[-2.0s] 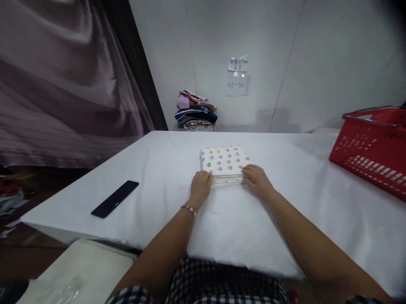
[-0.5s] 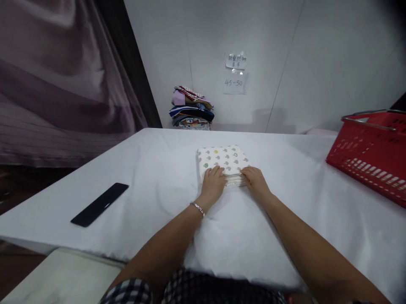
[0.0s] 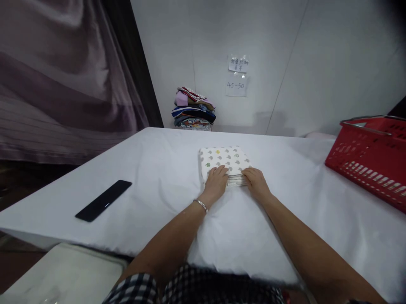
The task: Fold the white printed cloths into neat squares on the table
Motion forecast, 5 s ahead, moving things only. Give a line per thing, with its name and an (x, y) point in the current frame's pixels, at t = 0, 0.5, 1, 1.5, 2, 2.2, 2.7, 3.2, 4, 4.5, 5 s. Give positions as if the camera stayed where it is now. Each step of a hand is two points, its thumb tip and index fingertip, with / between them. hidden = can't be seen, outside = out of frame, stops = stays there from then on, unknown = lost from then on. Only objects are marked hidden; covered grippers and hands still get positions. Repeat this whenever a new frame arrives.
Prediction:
left hand: (224, 179)/(227, 181) (225, 178)/(228, 180) (226, 182)/(228, 182) (225, 183)/(225, 182) (222, 180)/(221, 181) (222, 179)/(221, 180) (220, 182)/(219, 179) (209, 184)/(216, 183) (211, 186)/(215, 183) (216, 184)/(215, 182) (215, 181)/(214, 182)
right hand: (246, 176)/(240, 174) (242, 178)/(237, 174) (245, 178)/(239, 176) (242, 182)/(238, 177) (243, 181)/(237, 176) (243, 179)/(237, 175) (245, 179)/(239, 176) (245, 180)/(239, 176) (244, 181)/(239, 177) (243, 183)/(238, 177) (241, 184)/(238, 177)

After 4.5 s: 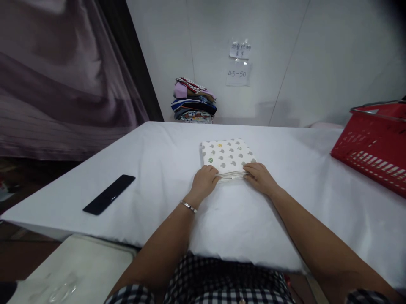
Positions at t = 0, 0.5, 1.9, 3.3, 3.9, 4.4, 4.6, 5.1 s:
left hand: (219, 177)/(218, 175) (218, 174)/(216, 175) (231, 175)/(231, 177) (230, 172)/(231, 176) (230, 174)/(233, 176) (232, 173)/(234, 175) (232, 175)/(234, 177) (215, 174)/(222, 170)

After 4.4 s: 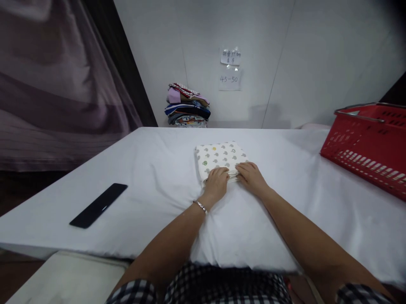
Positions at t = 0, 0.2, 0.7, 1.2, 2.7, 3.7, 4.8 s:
folded white printed cloth: (221, 160) (222, 161) (221, 162) (222, 164) (224, 165) (228, 168) (227, 168)
left hand: (227, 177)/(229, 178) (228, 179)/(230, 180) (210, 179)/(217, 174) (207, 183)/(212, 183) (204, 176)/(201, 169) (206, 182)/(206, 180) (200, 184)/(205, 182)

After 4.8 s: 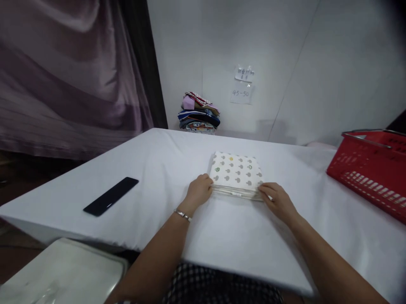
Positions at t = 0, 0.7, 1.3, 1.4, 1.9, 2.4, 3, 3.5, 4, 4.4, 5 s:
left hand: (209, 187)/(213, 186) (215, 186)/(219, 185) (215, 186)/(219, 186) (215, 186)/(218, 186) (215, 186)/(218, 186) (214, 187)/(218, 186) (214, 189)/(219, 187) (252, 197)/(256, 190) (252, 191)/(251, 187) (251, 187)/(250, 185) (257, 197)/(257, 184)
right hand: (261, 192)/(256, 190) (267, 193)/(262, 186) (265, 195)/(259, 186) (266, 195)/(259, 186) (263, 188)/(259, 185) (258, 195)/(255, 190) (259, 197)/(257, 197) (257, 197)/(256, 193) (271, 192)/(269, 195) (266, 190)/(267, 193) (265, 189)/(267, 193)

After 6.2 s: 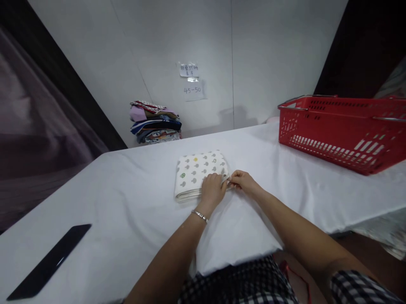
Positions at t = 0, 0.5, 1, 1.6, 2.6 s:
left hand: (226, 181)/(222, 183) (221, 179)/(219, 178) (222, 180)/(222, 178) (227, 185)/(229, 183) (180, 203)/(178, 200)

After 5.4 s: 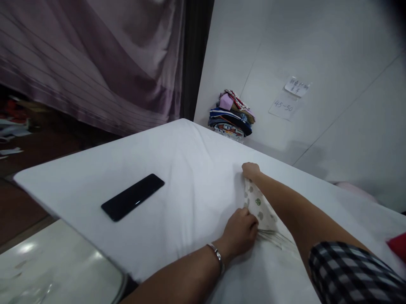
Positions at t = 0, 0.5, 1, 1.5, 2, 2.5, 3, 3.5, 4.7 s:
folded white printed cloth: (270, 211) (274, 213) (276, 211) (282, 210) (277, 209) (260, 210) (251, 205) (277, 212) (286, 221)
left hand: (255, 225)/(257, 228) (255, 225)/(256, 227) (253, 224)/(255, 227) (253, 217)/(251, 219) (255, 205)/(245, 196) unknown
right hand: (243, 174)/(244, 172) (249, 169)/(248, 168) (245, 180)/(247, 172) (261, 195)/(260, 184) (303, 220)/(307, 211) (301, 231)/(291, 219) (292, 211)/(288, 203) (315, 236)/(312, 223) (269, 235)/(264, 227)

